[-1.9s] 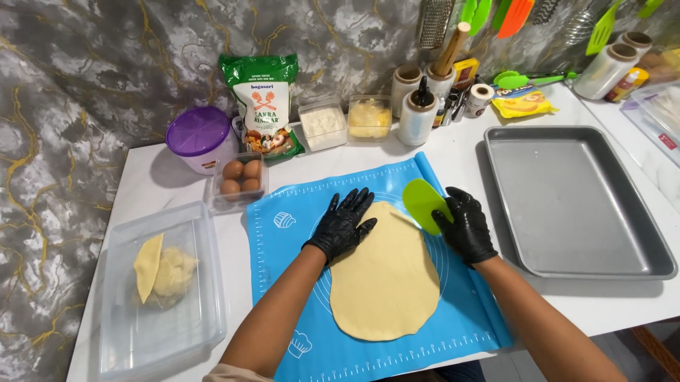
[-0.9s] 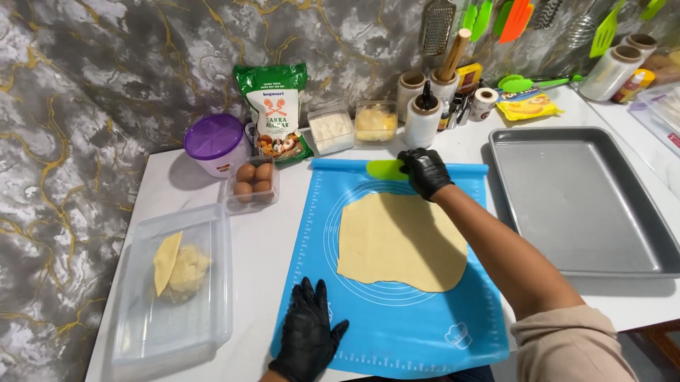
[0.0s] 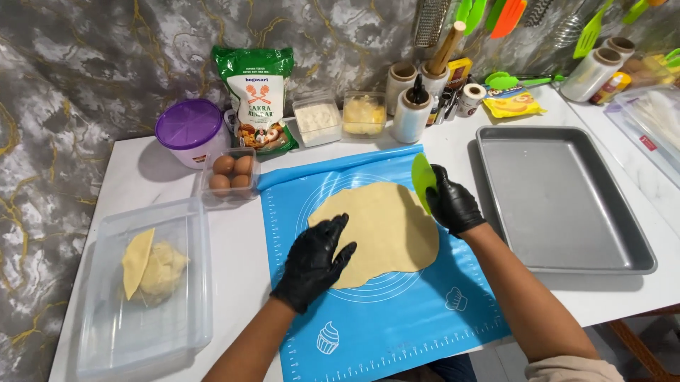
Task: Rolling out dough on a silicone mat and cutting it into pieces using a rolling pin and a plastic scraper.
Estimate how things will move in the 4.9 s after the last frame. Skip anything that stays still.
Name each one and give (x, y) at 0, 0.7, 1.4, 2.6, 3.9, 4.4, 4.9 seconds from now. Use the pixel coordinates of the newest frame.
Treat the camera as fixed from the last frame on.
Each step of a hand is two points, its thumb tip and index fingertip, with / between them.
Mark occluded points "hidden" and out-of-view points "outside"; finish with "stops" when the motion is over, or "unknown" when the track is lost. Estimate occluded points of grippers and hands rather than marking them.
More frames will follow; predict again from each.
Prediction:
green plastic scraper: (424, 180) (415, 186) (408, 169) (413, 182) (463, 258) (455, 248) (434, 225)
left hand: (356, 248)/(350, 215) (358, 235)/(349, 203) (417, 238)/(402, 188) (422, 243)/(409, 187) (426, 198)/(429, 200) (438, 198)/(437, 201) (425, 199)/(427, 197)
right hand: (429, 193)/(433, 168) (422, 202)/(425, 178) (413, 186)/(417, 169) (418, 200)/(423, 179) (467, 267)/(471, 257) (461, 262)/(470, 245) (443, 247)/(448, 227)

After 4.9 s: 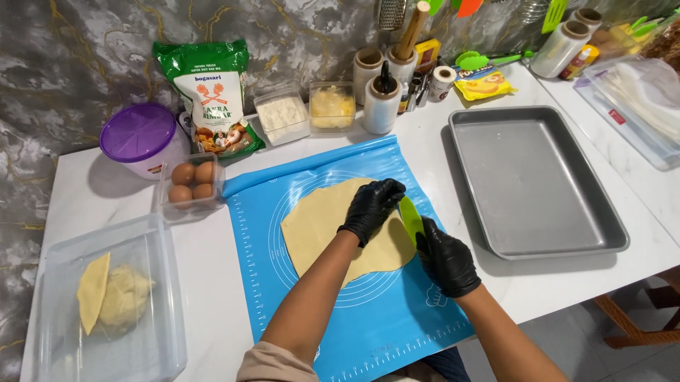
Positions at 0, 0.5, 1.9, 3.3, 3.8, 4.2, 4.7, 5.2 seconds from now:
green plastic scraper: (411, 220) (406, 205) (442, 250) (386, 179) (381, 173) (379, 167) (387, 191) (401, 216)
curled dough trimming: (402, 208) hidden (71, 273) (85, 279) stops
left hand: (400, 196)/(402, 193) (392, 199)/(398, 188) (26, 270)/(35, 255) (387, 212)/(374, 179) stops
right hand: (422, 242)/(425, 221) (412, 223)/(417, 204) (445, 257)/(452, 244) (392, 199)/(395, 170) (388, 198)/(389, 172) (386, 190)/(386, 162) (395, 213)/(392, 194) (410, 238)/(407, 215)

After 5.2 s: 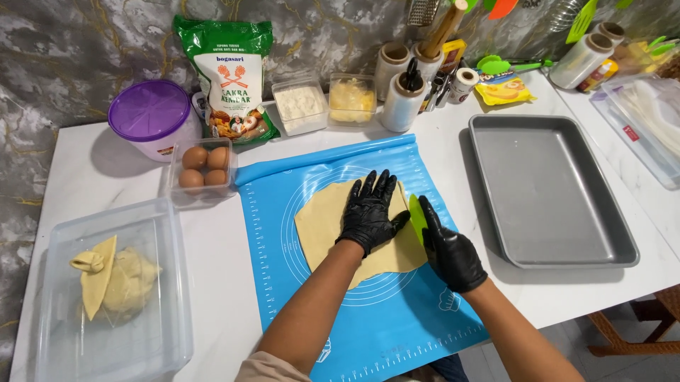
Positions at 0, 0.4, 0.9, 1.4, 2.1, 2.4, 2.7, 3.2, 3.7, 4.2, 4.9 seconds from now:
green plastic scraper: (418, 218) (411, 202) (439, 262) (478, 269) (447, 218) (419, 193) (414, 189) (451, 194) (467, 254) (471, 274) (471, 274)
leaf-shaped dough scrap: (97, 280) (97, 280) (97, 280) (97, 280) (97, 280) (97, 280) (97, 280) (97, 280) (97, 280) (101, 252) (151, 264)
left hand: (405, 216)/(394, 176) (404, 214)/(395, 175) (404, 211)/(394, 174) (392, 190)/(412, 170) (405, 184)/(409, 180) (405, 182)/(405, 177) (405, 181)/(405, 175) (405, 177)/(408, 175) (398, 188)/(407, 169) (120, 264)/(75, 236) (152, 273)/(144, 274)
right hand: (425, 240)/(424, 217) (417, 225)/(416, 202) (444, 280)/(454, 255) (484, 275)/(496, 253) (442, 230)/(452, 202) (416, 206)/(426, 179) (412, 206)/(420, 179) (447, 196)/(462, 171) (469, 259)/(484, 226) (424, 262)/(426, 227) (237, 325)/(212, 286)

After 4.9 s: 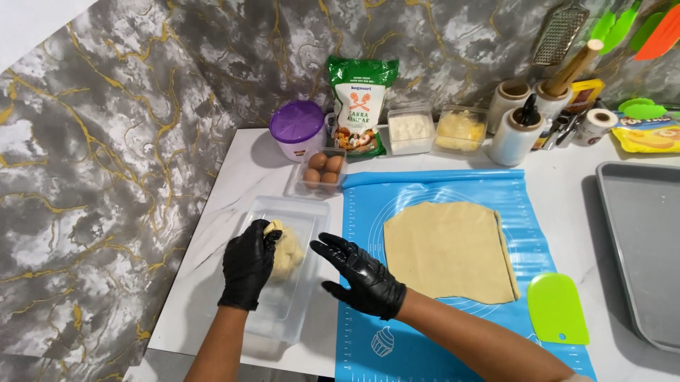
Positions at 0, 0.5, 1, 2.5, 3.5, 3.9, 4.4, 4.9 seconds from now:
green plastic scraper: (557, 309) (557, 309) (557, 309) (557, 309) (551, 294) (563, 295) (551, 295) (550, 294)
leaf-shaped dough scrap: (273, 228) (338, 246) (343, 242) hidden (288, 309) stops
left hand: (275, 232)/(270, 231) (312, 299)/(296, 249) (290, 337)/(291, 303) (310, 330)/(305, 317) (338, 227)/(327, 196) (345, 228)/(328, 193) (503, 267)/(516, 243) (499, 216)/(498, 203)
right hand: (324, 283)/(315, 244) (333, 244)/(326, 236) (341, 231)/(333, 233) (397, 206)/(387, 191) (530, 313)/(561, 283) (540, 318)/(593, 276) (540, 321)/(581, 263) (535, 288)/(547, 276)

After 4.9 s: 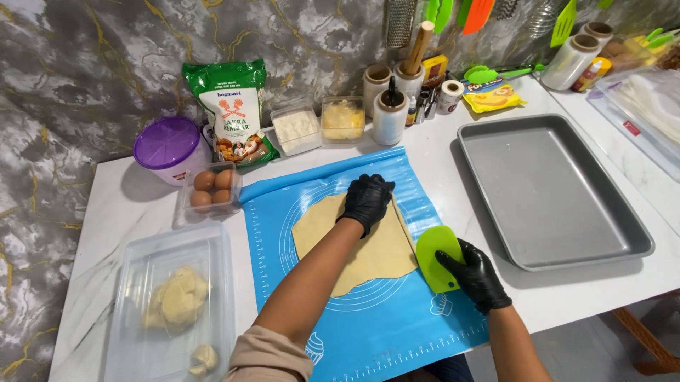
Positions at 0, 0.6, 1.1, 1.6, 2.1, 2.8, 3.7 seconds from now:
green plastic scraper: (440, 258) (445, 257) (464, 250) (462, 252) (459, 253) (413, 226) (382, 184)
thin dough strip: (405, 227) (410, 239) (428, 246) (314, 237) (201, 225) (189, 248) (189, 248)
left hand: (392, 196)/(390, 184) (416, 197)/(415, 196) (443, 224)/(443, 221) (306, 207)/(307, 198) (173, 206)/(170, 205) (200, 219)/(189, 196) (390, 230)/(379, 191)
right hand: (429, 256)/(437, 241) (447, 255)/(445, 244) (461, 242)/(465, 239) (466, 248)/(465, 238) (463, 247)/(465, 238) (417, 227)/(428, 199) (389, 193)/(391, 157)

